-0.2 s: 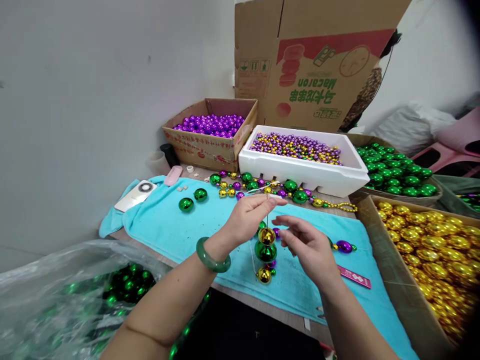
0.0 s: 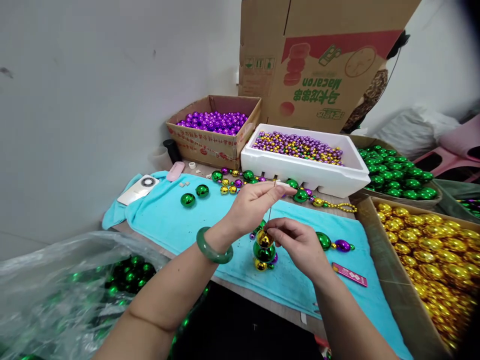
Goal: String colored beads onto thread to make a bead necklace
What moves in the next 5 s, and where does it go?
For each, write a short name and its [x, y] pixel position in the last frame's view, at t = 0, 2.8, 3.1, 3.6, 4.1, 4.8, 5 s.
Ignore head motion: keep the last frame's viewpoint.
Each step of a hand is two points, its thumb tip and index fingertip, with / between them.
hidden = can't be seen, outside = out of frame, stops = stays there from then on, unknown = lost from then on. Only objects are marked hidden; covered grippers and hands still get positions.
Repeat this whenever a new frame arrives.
long beading needle with thread: [271, 207] hidden [293, 214] [283, 222] [276, 224] [274, 219] [272, 218]
gold oval bead: [264, 239] [245, 245] stops
large green oval bead: [264, 251] hidden hidden hidden [223, 222] stops
small green bead: hidden hidden hidden [269, 193] [262, 195] [277, 220] [280, 223]
left hand: [287, 187]/[302, 194] [257, 212]/[257, 211] [267, 208]/[268, 212] [269, 192]/[271, 191] [260, 195]/[262, 193] [283, 222]/[277, 219] [281, 225]/[277, 222]
right hand: [268, 228]/[265, 228] [345, 237]/[342, 237] [304, 237]/[298, 238] [296, 240]/[290, 244] [290, 242]/[285, 247] [284, 234]/[282, 240] [280, 234]/[279, 238]

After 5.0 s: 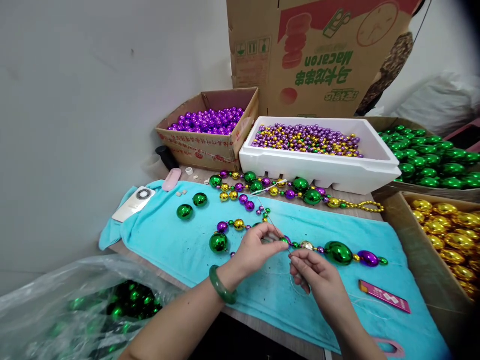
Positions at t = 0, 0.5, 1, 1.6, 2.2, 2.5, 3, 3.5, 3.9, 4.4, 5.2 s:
long beading needle with thread: [280, 234] [284, 226] [288, 221] [288, 222] [301, 232] [318, 227] [274, 252] [272, 251] [275, 252] [294, 225] [293, 231]
small green bead: [289, 242] [297, 248] [301, 245] [301, 244] [309, 247] [337, 257] [296, 275] [293, 273] [293, 273] [312, 254] [315, 259]
purple oval bead: [250, 206] [250, 206] [250, 206] [251, 205] [246, 202] [243, 218] [243, 220] [241, 219] [250, 225] [304, 241] [306, 247]
left hand: [291, 247]/[285, 241] [260, 224]/[260, 219] [225, 198]/[223, 190] [247, 206]/[250, 202] [246, 202]/[247, 197] [238, 216]/[242, 214] [237, 219]/[243, 218] [236, 219]/[241, 217] [250, 227]/[250, 220] [264, 220]/[267, 220] [270, 203]/[272, 205]
right hand: [291, 257]/[290, 259] [298, 254]/[300, 260] [304, 250]/[304, 256] [302, 249]/[302, 255] [314, 252]/[314, 256] [339, 266]/[339, 269] [301, 280]/[301, 288] [300, 278]/[298, 286] [299, 277]/[298, 283] [315, 260]/[312, 263] [321, 266]/[317, 270]

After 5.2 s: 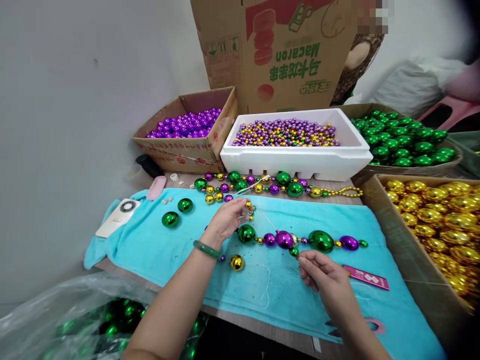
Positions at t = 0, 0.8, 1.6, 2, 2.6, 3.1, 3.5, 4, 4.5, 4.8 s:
long beading needle with thread: [272, 226] [261, 232] [258, 239] [258, 239] [258, 237] [260, 227] [245, 238] [251, 241] [253, 242] [254, 244]
small green bead: [294, 251] [284, 257] [280, 261] [280, 261] [272, 254] [280, 251] [274, 261] [286, 266] [289, 265] [290, 265]
purple oval bead: [284, 240] [274, 245] [269, 250] [270, 250] [264, 244] [271, 240] [263, 251] [273, 257] stops
small gold bead: [248, 204] [236, 210] [232, 213] [231, 215] [251, 232] [261, 228] [250, 239] [257, 245] stops
large green oval bead: [170, 219] [170, 219] [170, 219] [170, 219] [170, 219] [167, 219] [203, 221] [211, 227] [212, 228] [217, 235]
left hand: [248, 201]/[251, 203] [235, 208]/[239, 204] [229, 212]/[231, 207] [231, 217]/[229, 205] [249, 234]/[248, 225] [178, 217]/[165, 213] [210, 234]/[204, 207] [217, 243]/[212, 214] [217, 244]/[215, 214] [221, 252]/[219, 218]
right hand: [297, 257]/[297, 261] [288, 261]/[289, 266] [284, 266]/[286, 271] [285, 265]/[286, 270] [272, 256]/[277, 260] [282, 255]/[285, 259] [279, 266]/[281, 269] [290, 269]/[292, 275] [293, 268]/[295, 274] [294, 266]/[297, 273]

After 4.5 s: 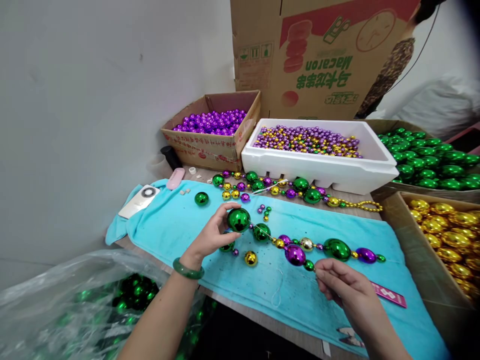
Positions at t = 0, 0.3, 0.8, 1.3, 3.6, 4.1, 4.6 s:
large green oval bead: [239, 220] [244, 227] [260, 233] [270, 234] hidden [236, 248] [233, 246]
left hand: [241, 235]/[241, 207] [246, 243]/[245, 212] [262, 248]/[262, 220] [273, 248]/[271, 218] [238, 247]/[242, 239] [239, 259]/[243, 239] [247, 221]/[248, 219]
right hand: [315, 268]/[314, 275] [315, 267]/[316, 275] [306, 266]/[308, 272] [302, 263]/[301, 258] unknown

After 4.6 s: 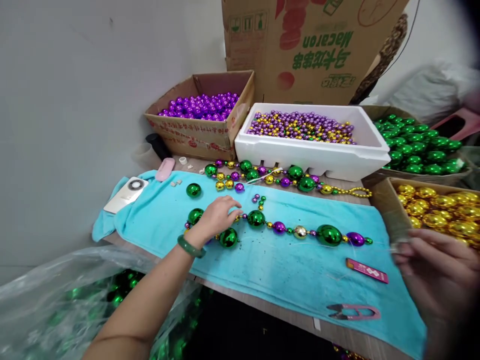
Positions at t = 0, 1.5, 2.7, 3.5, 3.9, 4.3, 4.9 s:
long beading needle with thread: hidden [283, 219] [299, 203] [301, 208] [306, 210] stops
small purple bead: [254, 200] [256, 189] [311, 227] [315, 234] [320, 236] stops
large green oval bead: [193, 190] [193, 190] [195, 190] [238, 192] [241, 199] stops
left hand: [242, 212]/[243, 210] [255, 187]/[259, 184] [200, 186]/[193, 178] [245, 200]/[243, 182] [245, 208]/[246, 191] [245, 209]/[245, 191] [247, 197]/[244, 190]
right hand: [390, 238]/[392, 234] [305, 245]/[301, 242] [315, 233]/[313, 234] [318, 241]/[316, 241] [325, 242]/[321, 243] stops

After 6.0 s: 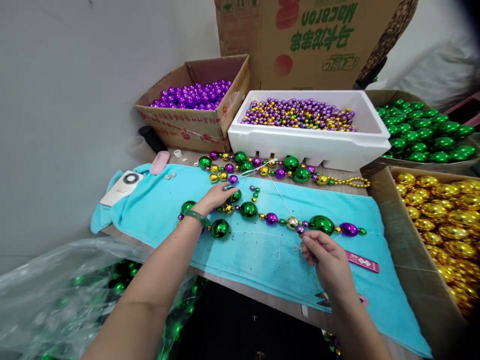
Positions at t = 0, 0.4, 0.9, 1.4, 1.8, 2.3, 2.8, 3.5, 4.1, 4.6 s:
long beading needle with thread: [287, 206] [288, 206] [294, 200] [291, 205] [269, 218] [267, 215] [270, 220] [275, 218] [280, 220] [280, 221]
small purple bead: [300, 229] [301, 228] [306, 225] [304, 225] [285, 233] [291, 238] [290, 238] [294, 235] [298, 235] [299, 235]
gold oval bead: [214, 178] [214, 178] [214, 178] [213, 177] [225, 182] [232, 190] [235, 193] [250, 198] [255, 200] [257, 200]
left hand: [238, 188]/[232, 184] [224, 184]/[222, 181] [214, 185]/[215, 180] [218, 182]/[217, 173] [220, 183]/[228, 173] [226, 189]/[235, 181] [233, 197]/[240, 185] [251, 203]/[257, 190] [259, 209]/[263, 191] [258, 209]/[260, 192]
right hand: [304, 236]/[303, 238] [303, 234]/[303, 237] [310, 233]/[309, 234] [305, 233]/[304, 235] [291, 239]/[290, 242] [296, 243]/[294, 247] [296, 244]/[295, 249] [299, 238]/[298, 243] [303, 237]/[302, 242] [303, 239]/[302, 243]

